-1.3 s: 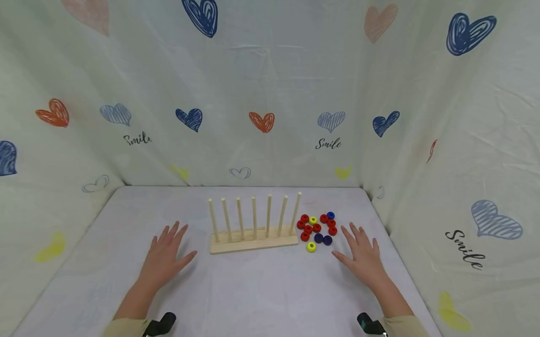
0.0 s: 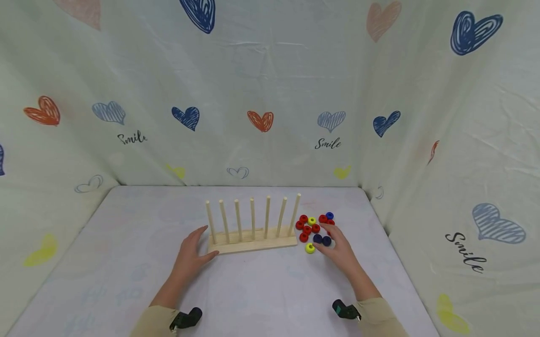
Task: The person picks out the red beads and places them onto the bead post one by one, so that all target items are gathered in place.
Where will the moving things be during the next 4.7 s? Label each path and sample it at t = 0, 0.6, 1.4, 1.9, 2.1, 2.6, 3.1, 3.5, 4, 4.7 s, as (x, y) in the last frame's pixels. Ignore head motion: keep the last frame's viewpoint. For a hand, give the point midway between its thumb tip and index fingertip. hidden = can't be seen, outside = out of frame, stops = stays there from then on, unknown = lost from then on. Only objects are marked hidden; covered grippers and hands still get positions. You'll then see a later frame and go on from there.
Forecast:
red bead: (304, 238) (304, 238) (304, 238) (304, 236) (304, 236) (305, 237) (304, 236) (305, 233) (307, 228) (301, 220)
right hand: (314, 236) (304, 237) (301, 238) (301, 238) (301, 238) (301, 238) (301, 237) (301, 235) (302, 229) (299, 220)

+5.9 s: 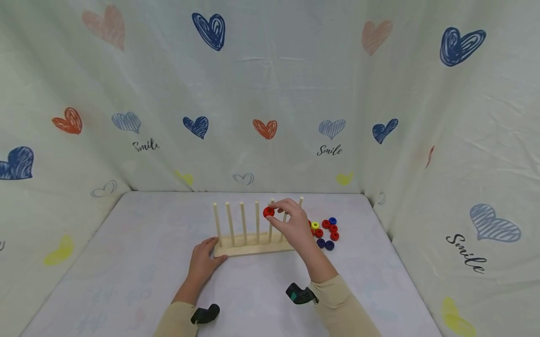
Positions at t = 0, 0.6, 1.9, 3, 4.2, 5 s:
red bead: (268, 213) (250, 206) (222, 201) (217, 201) stops
right hand: (265, 214) (244, 208) (216, 203) (210, 200) (210, 203) (209, 205)

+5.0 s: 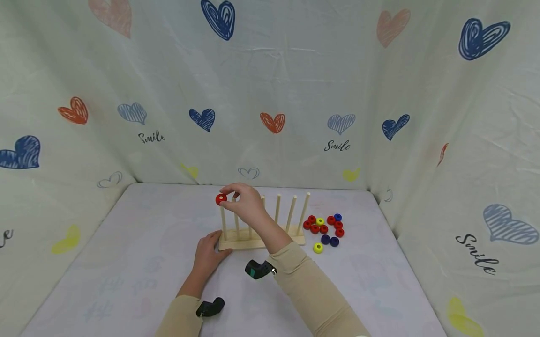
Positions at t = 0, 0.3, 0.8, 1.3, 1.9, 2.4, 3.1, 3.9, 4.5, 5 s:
red bead: (221, 199) (226, 238) stops
right hand: (216, 199) (216, 199) (220, 197) (232, 198) (254, 203) (270, 211) (289, 223) (307, 229) (311, 230) (312, 231)

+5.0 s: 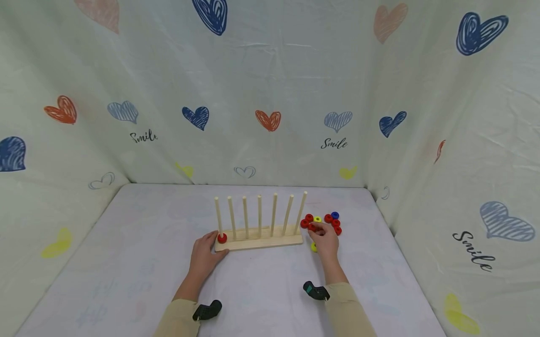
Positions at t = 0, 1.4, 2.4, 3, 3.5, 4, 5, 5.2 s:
red bead: (313, 227) (313, 228) (314, 227) (317, 224) (317, 220) (313, 215) (291, 212) (285, 210)
right hand: (309, 230) (308, 230) (308, 228) (310, 224) (311, 218) (308, 213) (285, 210) (279, 209)

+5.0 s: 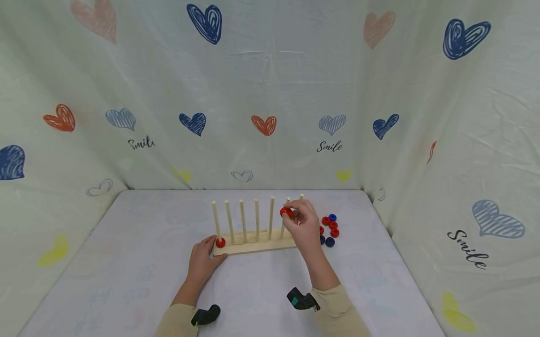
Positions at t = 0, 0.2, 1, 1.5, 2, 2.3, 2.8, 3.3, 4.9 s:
red bead: (286, 213) (280, 210) (256, 205) (244, 202) (234, 198) (228, 197) (222, 197) (217, 199) (215, 201)
right hand: (281, 212) (275, 211) (250, 207) (236, 203) (225, 199) (219, 199) (213, 199) (209, 201) (206, 203)

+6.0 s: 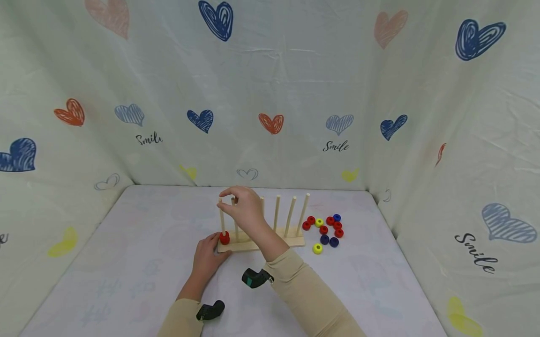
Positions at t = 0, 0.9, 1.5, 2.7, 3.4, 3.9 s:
right hand: (214, 201) (224, 199) (245, 202) (292, 215) (317, 223) (311, 226)

